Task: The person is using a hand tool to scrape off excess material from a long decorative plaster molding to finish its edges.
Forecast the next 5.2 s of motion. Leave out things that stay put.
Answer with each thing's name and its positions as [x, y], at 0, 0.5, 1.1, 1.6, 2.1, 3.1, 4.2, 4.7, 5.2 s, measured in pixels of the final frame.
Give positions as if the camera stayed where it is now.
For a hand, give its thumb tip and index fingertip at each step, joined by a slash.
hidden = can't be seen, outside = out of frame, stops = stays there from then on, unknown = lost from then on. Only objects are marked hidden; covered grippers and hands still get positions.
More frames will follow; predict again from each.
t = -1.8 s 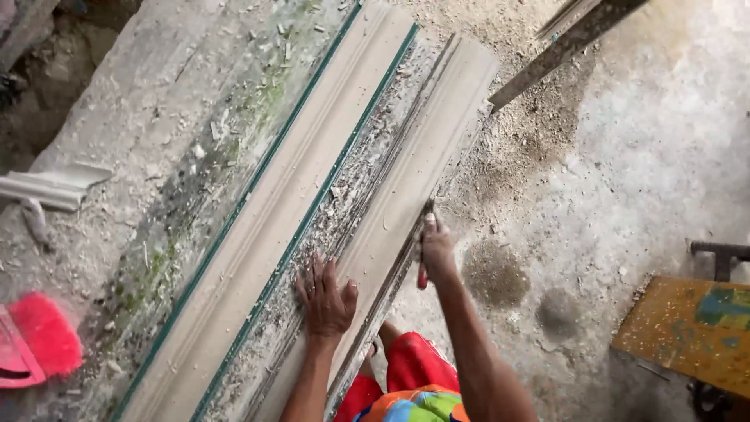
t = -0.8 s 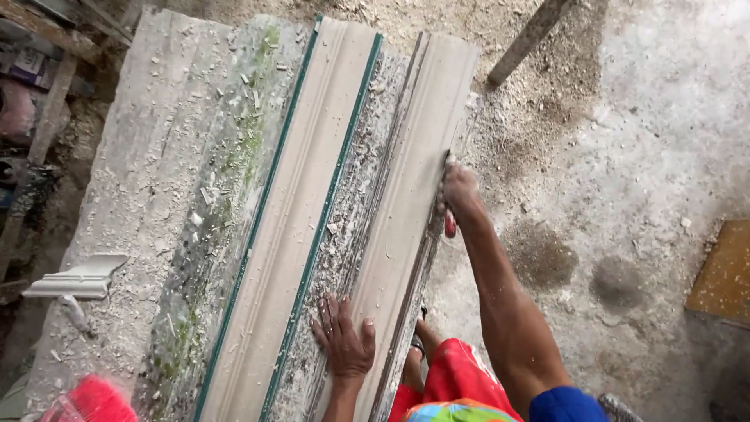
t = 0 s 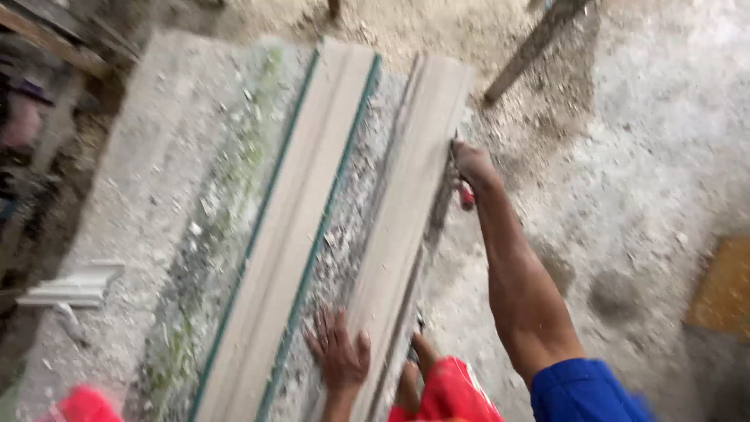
red-handled scraper: [461, 173] [488, 116] [447, 192] [458, 179] [417, 281] [485, 136] [468, 174] [510, 94] [487, 92]
left hand: [363, 335]/[341, 311] [358, 333]/[335, 308] [358, 331]/[334, 308] [359, 331]/[336, 307] [359, 332]/[335, 309] [411, 195]/[383, 181] [410, 193]/[383, 176] [408, 199]/[381, 181] [411, 201]/[385, 188]
right hand: [456, 172]/[447, 165] [498, 81]/[483, 96] [455, 174]/[443, 190] [455, 159]/[448, 186] [411, 267]/[425, 259] [481, 124]/[487, 105] [468, 161]/[467, 150] [503, 85]/[501, 93] [499, 124]/[479, 90]

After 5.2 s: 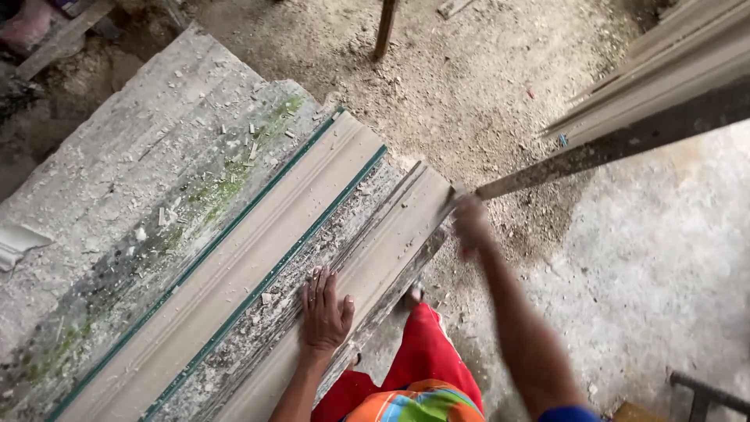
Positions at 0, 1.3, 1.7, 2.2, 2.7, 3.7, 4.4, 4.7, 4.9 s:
red-handled scraper: [462, 220] [468, 162] [453, 161] [441, 191] [417, 196] [394, 215] [462, 159] [410, 222] [403, 225]
left hand: [349, 299]/[333, 274] [380, 248]/[351, 250] [277, 329]/[254, 353] [313, 305]/[279, 296] [315, 303]/[288, 285] [314, 304]/[287, 285] [309, 304]/[283, 286] [305, 301]/[281, 287] [300, 300]/[273, 293]
right hand: [460, 254]/[456, 213] [465, 158]/[457, 152] [479, 159]/[473, 153] [424, 162]/[430, 174] [408, 191]/[418, 176] [394, 184]/[405, 185] [450, 128]/[443, 151] [404, 224]/[382, 219] [412, 222]/[383, 223]

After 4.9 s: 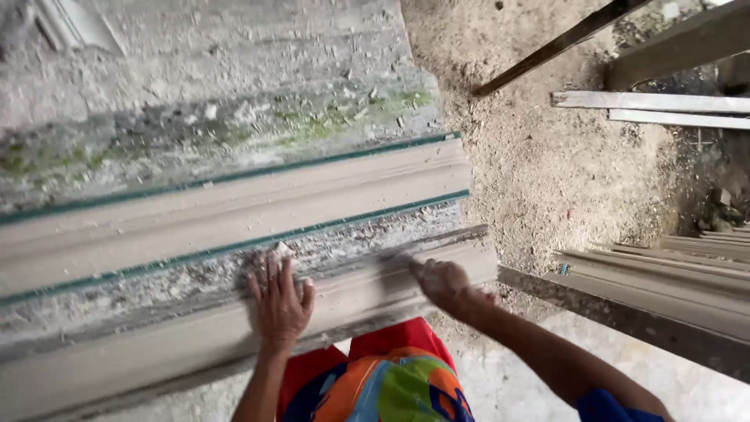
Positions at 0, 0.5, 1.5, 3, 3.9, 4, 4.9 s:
red-handled scraper: [431, 274] [508, 253] [442, 257] [400, 263] [163, 327] [74, 348] outside
left hand: [309, 282]/[289, 257] [281, 287]/[248, 278] [245, 305]/[202, 321] [232, 336]/[202, 344] [26, 395]/outside [27, 395]/outside outside
right hand: [440, 278]/[415, 259] [507, 261]/[496, 253] [441, 267]/[433, 257] [396, 277]/[407, 260] [167, 332]/[151, 331] [68, 354]/[76, 346] outside

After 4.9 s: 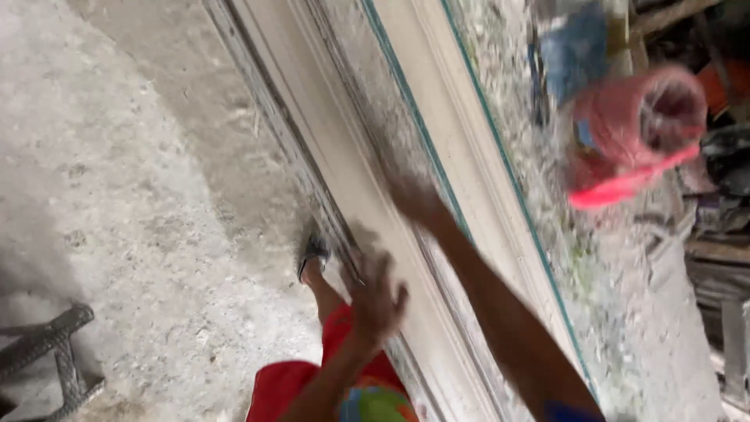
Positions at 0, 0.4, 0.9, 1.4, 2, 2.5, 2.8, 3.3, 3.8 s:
red-handled scraper: [393, 179] [383, 182] [387, 197] [314, 1] outside outside outside outside outside
left hand: [402, 278]/[390, 252] [290, 54]/[258, 28] [290, 42]/[258, 14] outside outside outside outside outside outside
right hand: [406, 190]/[383, 180] [385, 199]/[375, 176] [375, 198]/[377, 184] [316, 24]/[303, 2] outside outside outside outside outside

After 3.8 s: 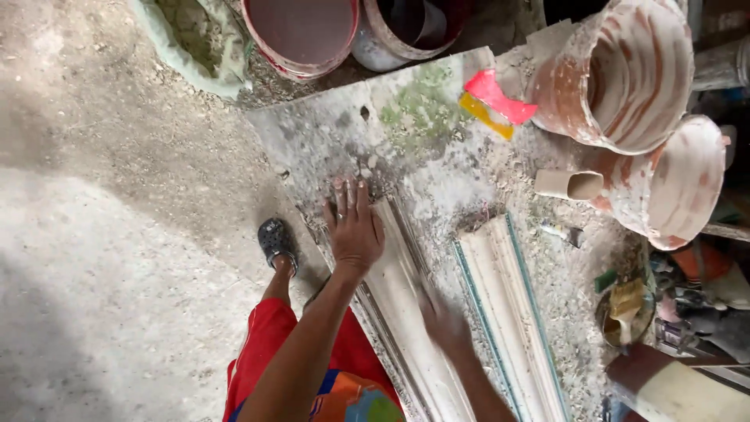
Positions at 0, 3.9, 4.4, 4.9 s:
red-handled scraper: [429, 298] outside outside outside
left hand: [374, 209]/[363, 179] outside unknown
right hand: [413, 300]/[419, 294] outside outside outside

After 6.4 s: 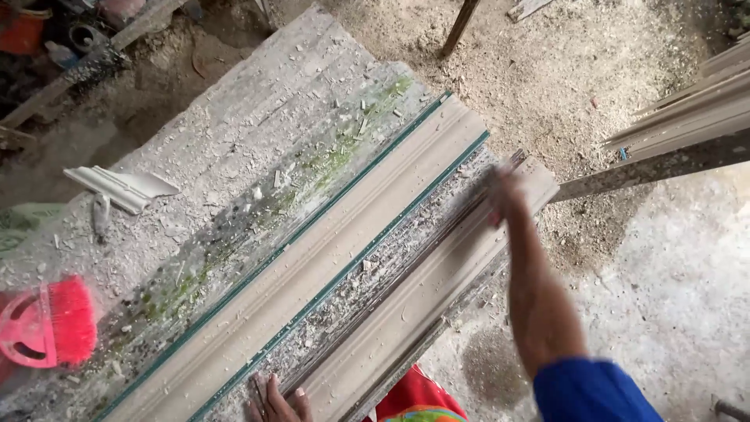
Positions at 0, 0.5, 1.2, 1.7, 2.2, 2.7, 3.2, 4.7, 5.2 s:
red-handled scraper: [500, 197] [483, 344] [401, 383] [383, 405] [449, 319] [478, 306] [418, 367] outside outside
left hand: [298, 387]/[273, 378] [296, 396]/[269, 382] outside outside outside outside outside outside outside
right hand: [483, 190]/[497, 187] [503, 345]/[481, 347] [413, 393]/[399, 387] [393, 413]/[384, 412] [462, 333]/[452, 328] [482, 315]/[467, 305] [419, 379]/[415, 369] outside outside

